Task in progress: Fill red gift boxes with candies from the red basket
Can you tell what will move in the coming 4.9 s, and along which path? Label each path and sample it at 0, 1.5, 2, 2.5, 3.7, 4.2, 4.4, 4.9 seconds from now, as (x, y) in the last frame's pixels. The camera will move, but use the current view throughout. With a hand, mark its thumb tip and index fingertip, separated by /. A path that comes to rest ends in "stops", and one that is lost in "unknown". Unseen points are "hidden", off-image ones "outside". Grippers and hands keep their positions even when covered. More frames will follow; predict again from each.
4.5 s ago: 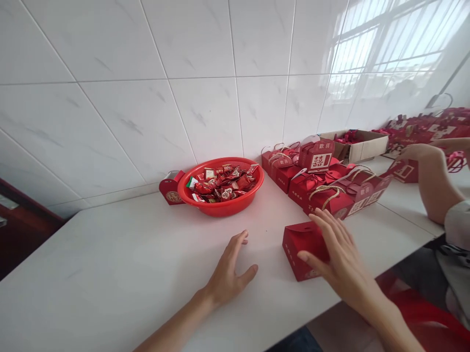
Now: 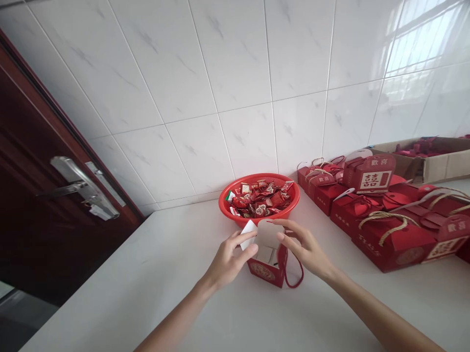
red candy with cream label: hidden hidden hidden (294, 209) (299, 225) stops
left hand: (256, 244)/(257, 230) (243, 195)/(244, 188) (261, 213)/(258, 213) (285, 216)/(290, 209) (243, 202)/(241, 199) (242, 199)/(243, 199) (242, 202)/(245, 204) (260, 193)/(266, 188)
right hand: (278, 232)/(269, 223) (288, 223)/(285, 226) (288, 223)/(285, 228) (297, 213)/(282, 219) (298, 221)/(302, 227) (298, 217)/(302, 225) stops

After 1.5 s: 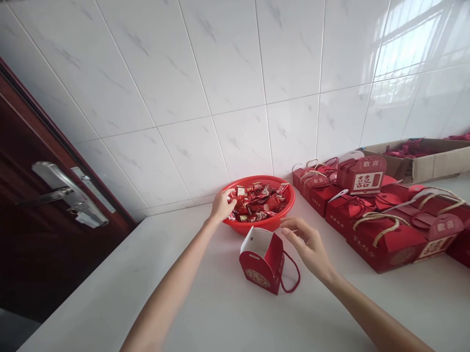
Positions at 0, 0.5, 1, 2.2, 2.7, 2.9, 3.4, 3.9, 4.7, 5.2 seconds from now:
red candy with cream label: hidden hidden (289, 212) (295, 229) (297, 230) (298, 230) (296, 230) (296, 229) (296, 222) (298, 223)
red candy with dark lettering: hidden hidden hidden hidden hidden hidden hidden (257, 202) (288, 210) (291, 213)
left hand: (238, 199)/(239, 192) (257, 217)/(254, 217) (280, 220)/(285, 212) (238, 206)/(236, 203) (237, 202)/(238, 203) (237, 206)/(240, 208) (256, 197)/(262, 191) (255, 189)/(257, 191) (282, 200)/(284, 198) (248, 214)/(255, 207)
right hand: (283, 227)/(280, 230) (283, 228)/(280, 232) (292, 217)/(278, 223) (293, 225)/(297, 231) (293, 221)/(297, 229) (293, 221)/(297, 229) (292, 221)/(295, 230) (292, 220)/(295, 228) (297, 216)/(295, 222) (299, 214)/(299, 220)

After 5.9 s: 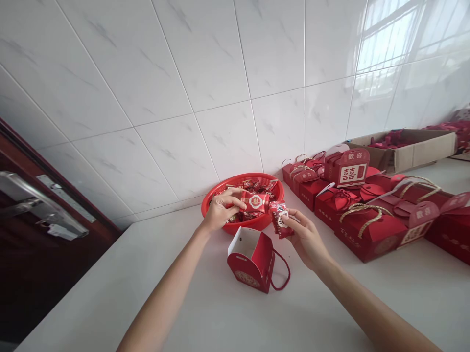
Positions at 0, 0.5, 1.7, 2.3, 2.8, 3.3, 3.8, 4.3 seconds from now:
red candy with cream label: (283, 224) (283, 223) (287, 222) (280, 230) (285, 227) (283, 229) (275, 241) (275, 239)
red candy with dark lettering: (278, 212) (280, 211) (285, 211) (277, 216) (282, 213) (279, 216) (269, 227) (269, 225)
red candy with round emblem: (256, 202) (267, 213) (271, 212) (260, 220) (249, 222) (239, 235) (250, 227) (247, 226)
left hand: (245, 206)/(245, 209) (252, 210)/(257, 207) (238, 208)/(239, 202) (243, 229)/(245, 215) (244, 225)/(249, 218) (231, 228)/(236, 224) (246, 222)/(249, 219) (248, 228)/(244, 215)
right hand: (282, 215)/(282, 215) (282, 215)/(284, 216) (285, 213)/(287, 215) (277, 222)/(281, 219) (283, 218)/(284, 217) (279, 221)/(282, 219) (272, 234)/(273, 229) (272, 232)/(274, 228)

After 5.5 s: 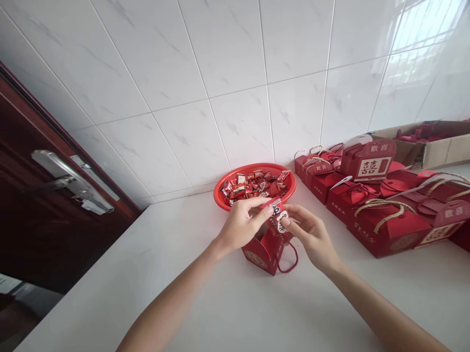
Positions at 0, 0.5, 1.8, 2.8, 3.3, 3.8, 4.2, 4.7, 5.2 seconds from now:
red gift box with cord handle: (263, 250) (263, 250) (255, 240) (253, 242) (249, 244) (259, 235) (254, 247) (249, 264) (250, 258)
red candy with cream label: (282, 222) (290, 217) (248, 229) hidden hidden hidden hidden hidden hidden
red candy with dark lettering: (275, 209) (258, 226) hidden hidden hidden hidden hidden hidden hidden
left hand: (275, 206)/(280, 200) (259, 214)/(263, 215) (250, 226)/(251, 227) (275, 239)/(272, 258) unknown
right hand: (283, 219)/(277, 211) (289, 212)/(290, 219) (274, 245)/(276, 250) (272, 242)/(275, 247) (273, 235)/(275, 239) (274, 230)/(277, 237) (274, 228)/(274, 225) (265, 243)/(254, 226) (258, 250)/(246, 231)

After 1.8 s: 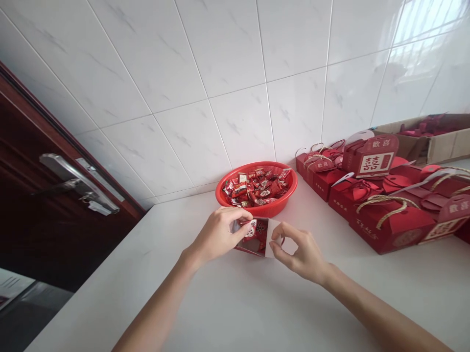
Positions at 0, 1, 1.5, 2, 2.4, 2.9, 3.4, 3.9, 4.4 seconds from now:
red gift box with cord handle: (256, 238) (255, 239) (251, 241) (260, 233) (255, 245) (251, 261) (252, 256) (255, 255) (261, 256)
left hand: (251, 225)/(252, 226) (275, 236)/(272, 255) unknown
right hand: (275, 242)/(277, 247) (273, 240)/(276, 244) (274, 233)/(276, 237) (275, 228)/(278, 235) (275, 226)/(275, 223) (266, 241)/(254, 224) (260, 247)/(247, 229) (260, 245)/(253, 231) (275, 239)/(279, 236)

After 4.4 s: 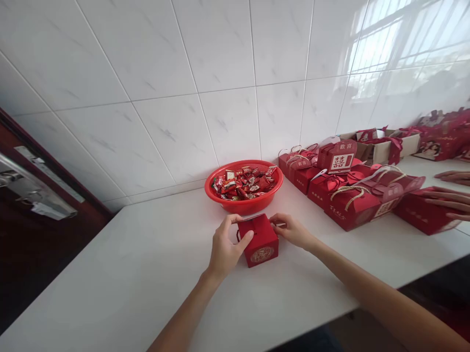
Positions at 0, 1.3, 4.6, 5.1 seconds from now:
red gift box with cord handle: (258, 241) (271, 230) hidden hidden
left hand: (250, 230)/(244, 221) (283, 199)/(279, 184) unknown
right hand: (268, 227)/(270, 225) (262, 209)/(267, 208) unknown

